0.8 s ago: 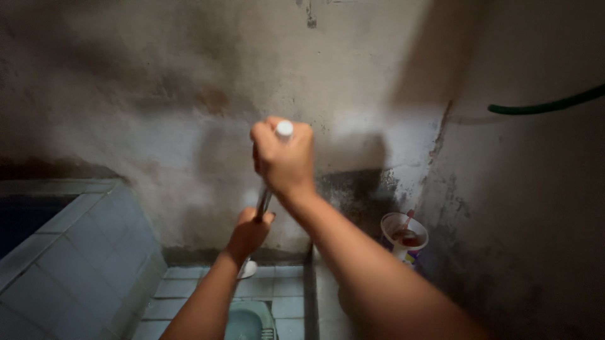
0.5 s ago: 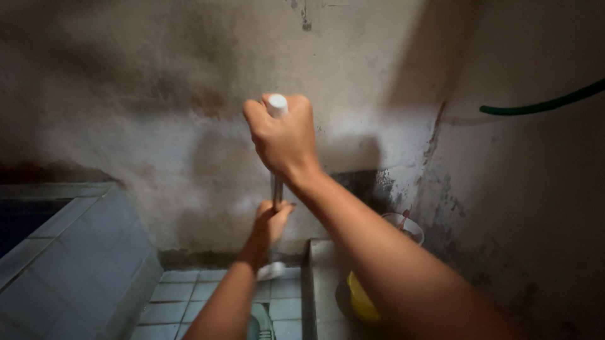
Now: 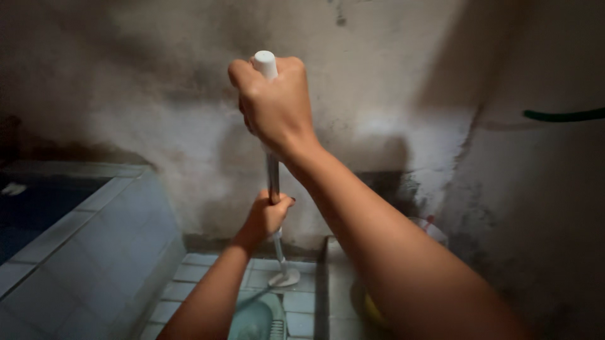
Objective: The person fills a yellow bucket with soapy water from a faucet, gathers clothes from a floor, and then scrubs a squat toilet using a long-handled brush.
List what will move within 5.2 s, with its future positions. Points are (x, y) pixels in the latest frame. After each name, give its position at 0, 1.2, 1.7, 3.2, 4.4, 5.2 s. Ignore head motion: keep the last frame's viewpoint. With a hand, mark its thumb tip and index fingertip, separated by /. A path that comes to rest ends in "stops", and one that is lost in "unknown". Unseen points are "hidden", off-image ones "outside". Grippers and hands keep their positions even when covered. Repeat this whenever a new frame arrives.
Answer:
long-handled white scrub brush: (273, 179) (213, 196) (183, 222) (173, 180) (222, 165) (201, 178)
left hand: (290, 202)/(282, 216) (237, 221)/(226, 234) (211, 225)/(209, 215) (198, 187)/(196, 201) (244, 180)/(240, 195) (228, 190)/(222, 205)
right hand: (241, 74)/(258, 101) (162, 112)/(179, 143) (132, 165)/(150, 184) (114, 104)/(134, 125) (177, 61)/(190, 89) (139, 68)/(156, 102)

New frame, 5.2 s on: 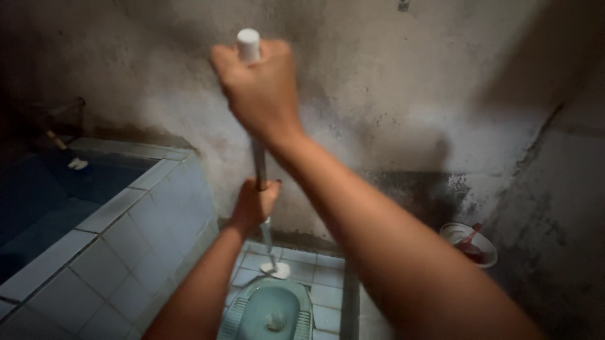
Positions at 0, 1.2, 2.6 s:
long-handled white scrub brush: (260, 168) (286, 172) (198, 185)
left hand: (279, 181)/(271, 196) (299, 186)/(292, 207) (222, 198)/(220, 213)
right hand: (220, 51)/(233, 88) (263, 65)/(281, 98) (131, 101)/(150, 130)

